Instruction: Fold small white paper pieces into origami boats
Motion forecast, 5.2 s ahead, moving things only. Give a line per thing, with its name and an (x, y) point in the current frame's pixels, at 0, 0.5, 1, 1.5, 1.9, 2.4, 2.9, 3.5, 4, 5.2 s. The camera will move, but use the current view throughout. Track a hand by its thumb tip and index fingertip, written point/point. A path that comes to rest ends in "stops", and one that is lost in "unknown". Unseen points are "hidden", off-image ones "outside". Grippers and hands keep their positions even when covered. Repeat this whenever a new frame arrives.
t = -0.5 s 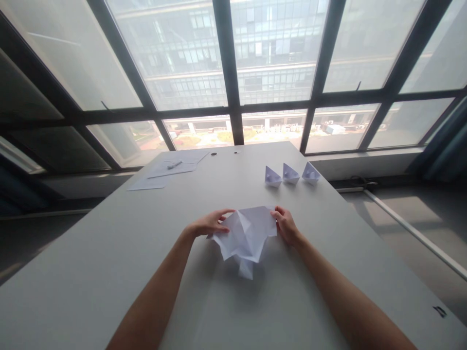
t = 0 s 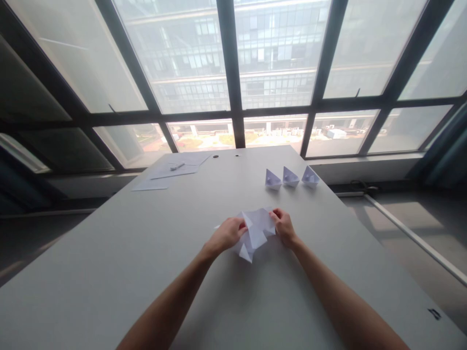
white origami boat paper: (254, 231) (249, 244) (238, 256) (226, 279) (219, 255) (209, 263) stops
white origami boat paper: (273, 180) (273, 180) (273, 180) (273, 180) (273, 180) (264, 184) (231, 218) (238, 227) (244, 225) (254, 232)
left hand: (248, 228)/(248, 232) (247, 262)/(245, 227) (242, 264)/(243, 244) (234, 276)/(249, 244) (232, 269)/(235, 238) (226, 218)/(228, 210) (224, 211)/(226, 203) (235, 214)/(237, 217) (229, 212)/(225, 202) (230, 216)/(230, 217)
right hand: (270, 212)/(271, 218) (272, 211)/(271, 205) (272, 244)/(266, 232) (262, 231)/(252, 223) (283, 198)/(283, 190) (271, 194)/(270, 193) (237, 231)/(237, 222) (244, 214)/(238, 215) (257, 203)/(254, 204) (275, 196)/(277, 199)

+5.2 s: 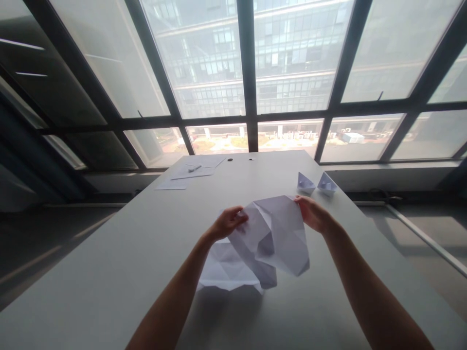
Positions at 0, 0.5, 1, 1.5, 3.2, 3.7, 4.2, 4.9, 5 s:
white origami boat paper: (271, 236) (276, 216) (274, 217) (254, 213) (244, 255) (245, 252) (241, 246) (228, 250) (229, 252)
left hand: (248, 219)/(247, 219) (252, 219)/(241, 203) (254, 222)/(246, 204) (240, 216)/(239, 211) (230, 242)/(231, 228) (222, 249)/(214, 231) (219, 270)/(223, 267) (215, 239)/(214, 230) (214, 240)/(213, 230)
right hand: (292, 202)/(293, 204) (295, 196)/(289, 200) (289, 200)/(281, 200) (274, 218)/(274, 219) (264, 230)/(262, 232) (276, 232)/(274, 226) (254, 201)/(251, 201) (242, 249)/(243, 233) (239, 252)/(240, 234)

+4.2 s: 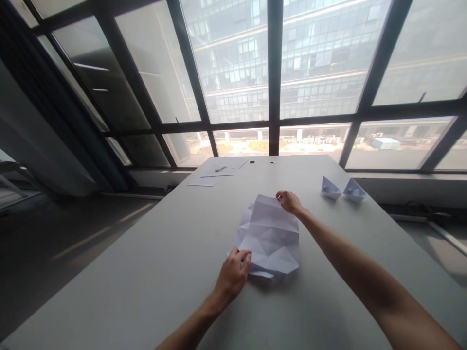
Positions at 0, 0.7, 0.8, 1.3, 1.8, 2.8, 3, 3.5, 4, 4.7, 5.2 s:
white origami boat paper: (270, 238) (255, 239) (256, 242) (260, 243) (266, 246) (270, 248) (273, 248) (286, 242) stops
white origami boat paper: (330, 190) (330, 190) (330, 190) (330, 190) (330, 190) (330, 190) (330, 190) (332, 186) (295, 206) (293, 241) (295, 246)
left hand: (250, 256)/(252, 255) (243, 231)/(241, 223) (242, 232)/(240, 223) (244, 230)/(241, 224) (242, 231)/(243, 218) (269, 229)/(272, 218) (269, 227)/(273, 218) (294, 212)/(296, 210) (292, 202)/(283, 198) (294, 222)/(292, 219) (296, 230)/(297, 230)
right hand: (279, 200)/(276, 200) (268, 243)/(268, 229) (265, 246)/(266, 229) (270, 247)/(267, 229) (275, 251)/(271, 234) (272, 298)/(259, 275) (267, 291)/(258, 272) (340, 198)/(336, 189) (315, 225)/(306, 222) (303, 230)/(294, 229) (299, 229)/(299, 235)

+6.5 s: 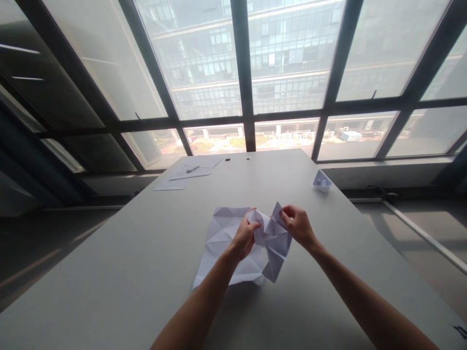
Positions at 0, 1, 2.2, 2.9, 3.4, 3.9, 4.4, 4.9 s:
white origami boat paper: (271, 240) (265, 219) (241, 243) (240, 279) (230, 239) (217, 254) (213, 257) (195, 272)
left hand: (263, 224)/(260, 211) (243, 211)/(240, 210) (222, 235)/(216, 219) (223, 220)/(230, 205) (206, 210)/(204, 201) unknown
right hand: (280, 212)/(280, 215) (288, 209)/(284, 213) (285, 218)/(287, 213) (267, 219)/(265, 219) (259, 217)/(261, 218) (253, 243)/(252, 223) (236, 262)/(231, 245) (219, 285)/(214, 262)

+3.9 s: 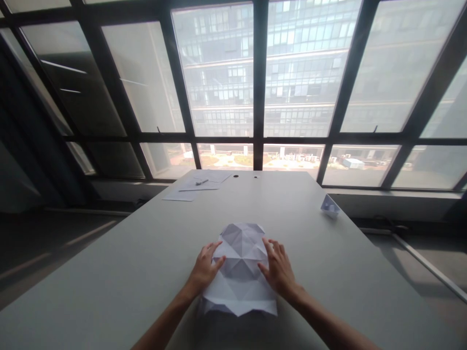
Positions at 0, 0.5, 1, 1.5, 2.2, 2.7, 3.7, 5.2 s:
white origami boat paper: (240, 267) (236, 271) (210, 286) (188, 278) stops
white origami boat paper: (330, 205) (330, 205) (330, 205) (330, 205) (321, 208) (280, 228) (283, 243) (291, 238)
right hand: (262, 265)/(262, 243) (245, 285)/(240, 265) (226, 309)/(222, 282) (293, 244)/(288, 236) (322, 219)/(320, 218) (281, 245)/(280, 245) (290, 235)/(285, 238) unknown

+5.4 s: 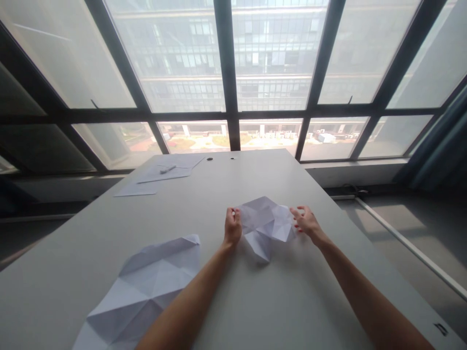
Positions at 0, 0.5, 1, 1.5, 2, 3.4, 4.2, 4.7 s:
white origami boat paper: (266, 224) (275, 226) (281, 244) (267, 245) (266, 247) (266, 244) (272, 245) (274, 247)
left hand: (240, 208)/(239, 213) (239, 210)/(238, 213) (248, 215)/(251, 213) (267, 237)/(268, 222) (262, 231)/(259, 217) (263, 234)/(264, 220) (268, 241)/(269, 222) (271, 243)/(272, 223)
right hand: (290, 210)/(295, 209) (310, 217)/(311, 207) (297, 211)/(293, 208) (268, 221)/(265, 214) (266, 230)/(268, 215) (267, 230)/(267, 217) (280, 218)/(280, 204) (283, 217)/(289, 208)

